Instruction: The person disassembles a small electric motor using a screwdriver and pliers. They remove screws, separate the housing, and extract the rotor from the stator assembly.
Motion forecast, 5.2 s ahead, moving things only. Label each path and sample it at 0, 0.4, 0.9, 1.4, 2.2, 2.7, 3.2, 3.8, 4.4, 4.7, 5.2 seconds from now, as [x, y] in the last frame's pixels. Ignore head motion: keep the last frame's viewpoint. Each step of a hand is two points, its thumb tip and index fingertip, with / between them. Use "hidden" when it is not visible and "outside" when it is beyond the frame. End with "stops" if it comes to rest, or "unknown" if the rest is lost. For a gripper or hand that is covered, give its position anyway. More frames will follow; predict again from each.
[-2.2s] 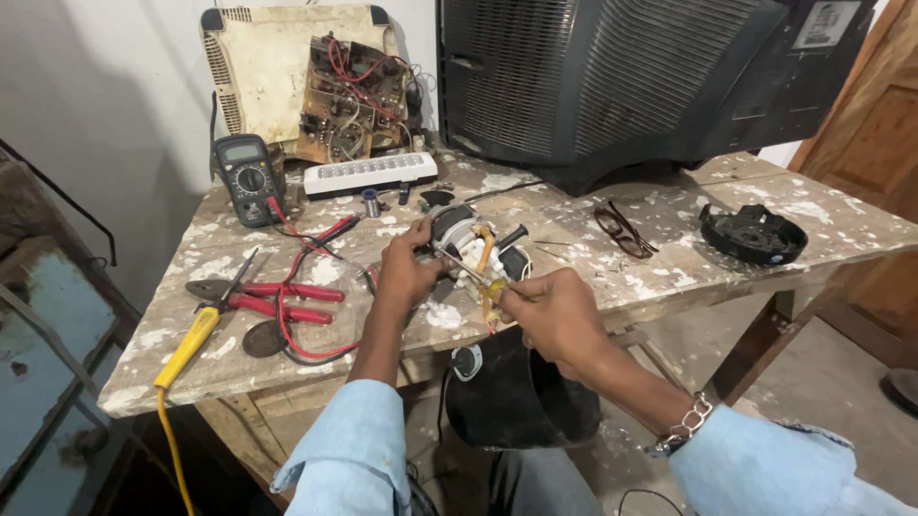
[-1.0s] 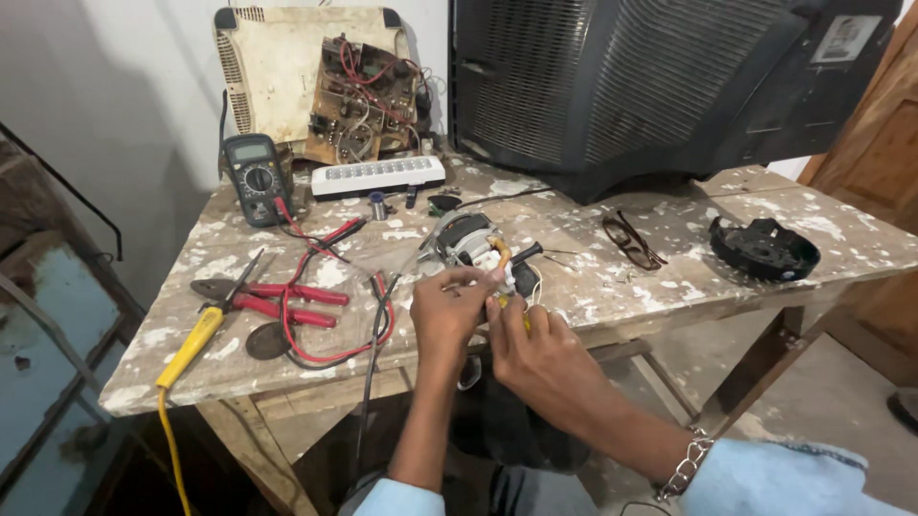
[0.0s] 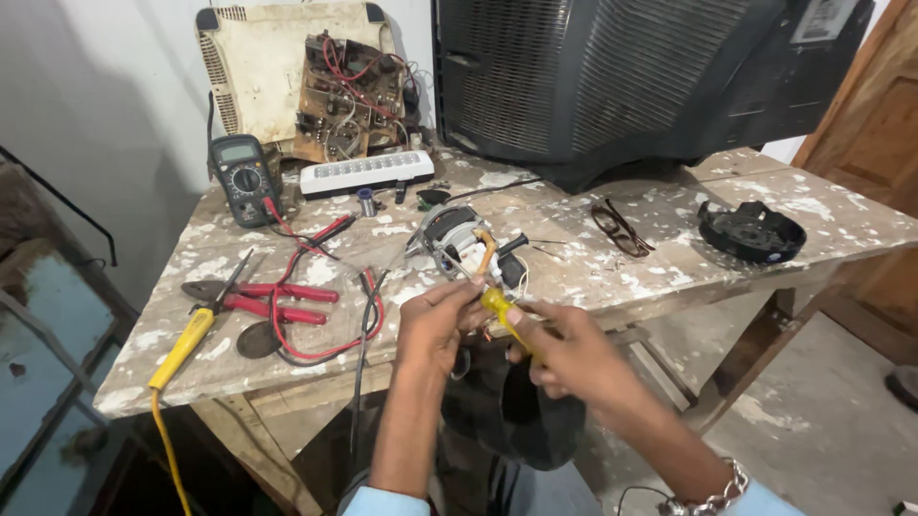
left hand: [475, 280]/[478, 282] [481, 281]/[488, 289] [484, 294]/[492, 297] [485, 283]/[497, 286] [482, 290]/[492, 290] [488, 293]/[497, 290] [496, 294]/[505, 296] [488, 287]/[501, 287] [493, 292]/[507, 292] [490, 292]/[506, 291] [496, 292]/[515, 292]
right hand: [510, 320]/[512, 315] [509, 322]/[507, 295] [516, 328]/[509, 309] [521, 337]/[512, 292] [512, 325]/[503, 346] [517, 328]/[520, 299] [510, 338]/[518, 308] [521, 351]/[531, 325] [527, 337]/[537, 316] [541, 338]/[544, 325] [529, 349]/[534, 330]

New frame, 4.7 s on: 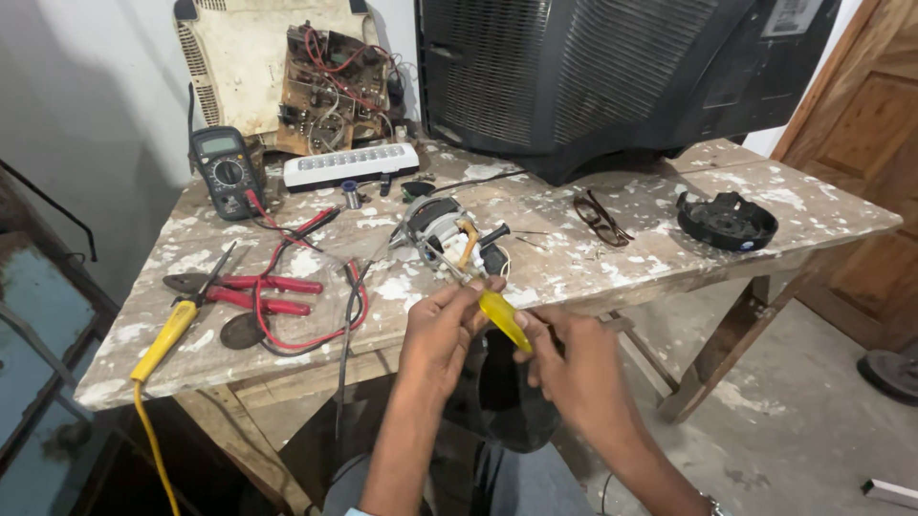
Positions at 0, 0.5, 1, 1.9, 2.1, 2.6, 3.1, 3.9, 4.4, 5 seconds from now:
left hand: [475, 283]/[491, 282] [480, 282]/[499, 283] [496, 288]/[509, 288] [495, 291]/[507, 288] [498, 291]/[509, 288] [497, 288]/[509, 286] [496, 286]/[505, 283] stops
right hand: [524, 327]/[528, 314] [512, 338]/[518, 319] [515, 328]/[519, 296] [517, 341]/[523, 308] [512, 334]/[527, 288] [523, 337]/[521, 301] [515, 336]/[527, 289] [515, 337]/[533, 290] [513, 341]/[523, 316] [500, 349]/[516, 296]

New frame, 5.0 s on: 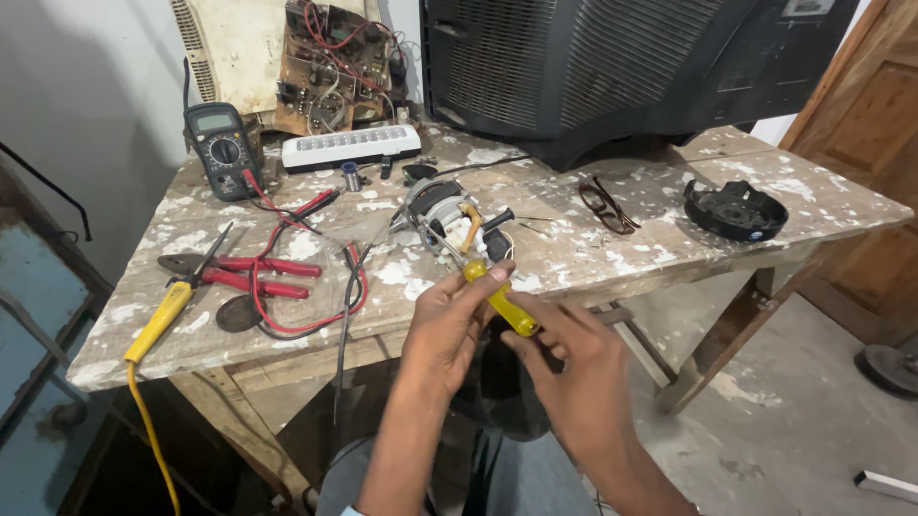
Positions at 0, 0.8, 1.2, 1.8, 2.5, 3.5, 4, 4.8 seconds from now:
right hand: [501, 336]/[518, 283] [502, 346]/[518, 291] [518, 332]/[520, 297] [514, 335]/[524, 302] [508, 333]/[529, 283] [533, 355]/[503, 308] [521, 324]/[524, 288] [504, 341]/[513, 298]

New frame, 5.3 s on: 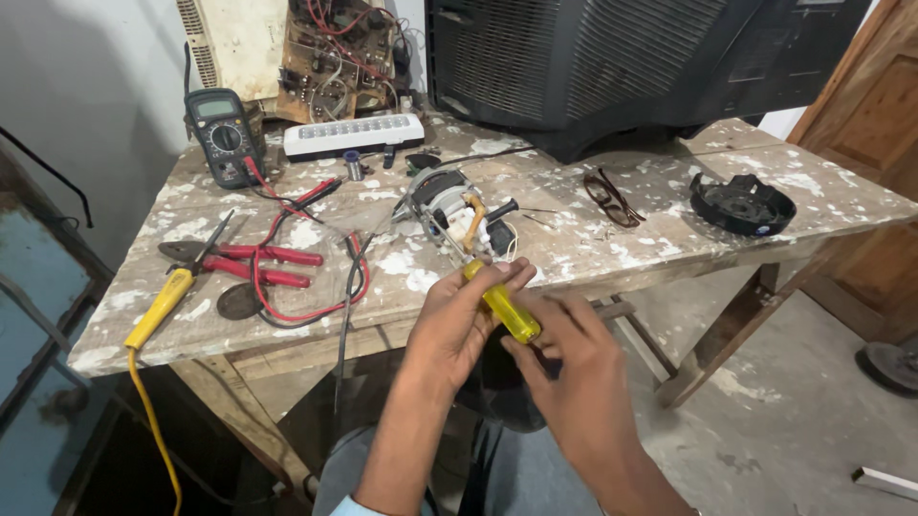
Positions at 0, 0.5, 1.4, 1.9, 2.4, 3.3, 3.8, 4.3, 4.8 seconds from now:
yellow-handled screwdriver: [491, 290] [483, 294] [494, 287] [491, 290] [486, 290] [461, 291] [464, 286] stops
left hand: [497, 273]/[511, 269] [489, 272]/[487, 257] [496, 273]/[507, 269] [496, 273]/[507, 268] [489, 272]/[502, 271] [472, 281]/[484, 286] [461, 275]/[476, 282] [469, 273]/[480, 285] [463, 279]/[479, 292]
right hand: [498, 343]/[516, 284] [504, 341]/[541, 282] [513, 342]/[519, 296] [505, 337]/[511, 281] [490, 333]/[507, 279] [475, 330]/[492, 297] [481, 323]/[497, 281] [476, 326]/[491, 290] [480, 333]/[494, 286]

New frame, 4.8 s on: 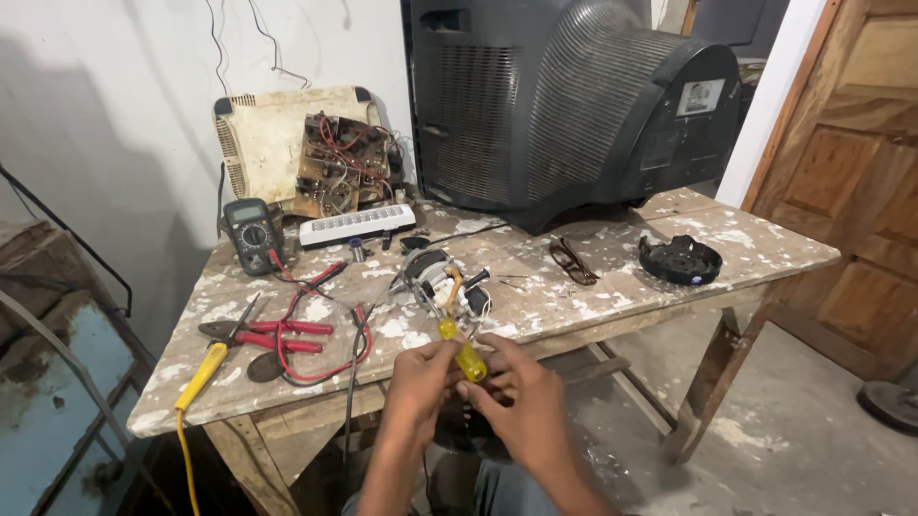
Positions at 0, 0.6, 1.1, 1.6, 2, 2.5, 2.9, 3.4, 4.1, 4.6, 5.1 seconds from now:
yellow-handled screwdriver: [458, 343] [459, 342] [460, 344] [472, 340] stops
left hand: [455, 338]/[471, 350] [455, 343]/[474, 360] [467, 345]/[483, 357] [479, 343]/[490, 351] [485, 344]/[495, 358] stops
right hand: [469, 384]/[479, 342] [473, 378]/[478, 356] [477, 374]/[487, 351] [493, 381]/[498, 342] [490, 379]/[497, 346] [494, 381]/[506, 343] [501, 380]/[513, 345] [491, 382]/[499, 352] stops

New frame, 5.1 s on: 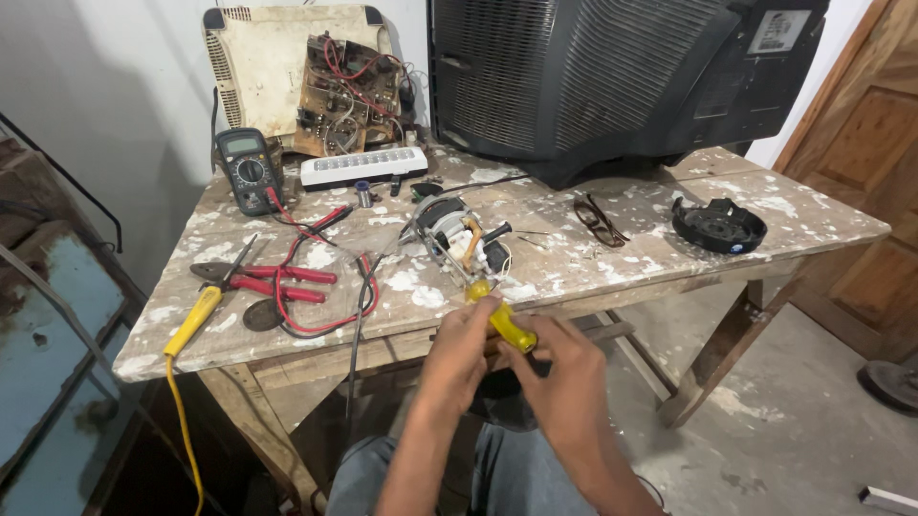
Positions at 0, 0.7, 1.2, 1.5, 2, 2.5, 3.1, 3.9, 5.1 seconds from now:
yellow-handled screwdriver: [489, 302] [492, 302] [492, 306] [497, 308] [510, 281] [495, 239] [449, 213] [469, 218] [576, 232]
long thin motor bolt: hidden hidden hidden hidden hidden hidden [409, 246] [423, 268] [526, 262]
left hand: [493, 299]/[509, 315] [494, 303]/[510, 313] [494, 304]/[514, 317] [484, 295]/[504, 320] [437, 243]/[433, 263] [436, 246]/[442, 258] [427, 260]/[422, 279] [433, 284]/[447, 300] [511, 241]/[524, 238]
right hand: [509, 342]/[516, 312] [512, 344]/[521, 316] [512, 342]/[521, 320] [522, 348]/[535, 323] [538, 319]/[538, 309] [531, 277]/[530, 267] [485, 243]/[486, 234] [512, 241]/[503, 242] [544, 249]/[561, 261]

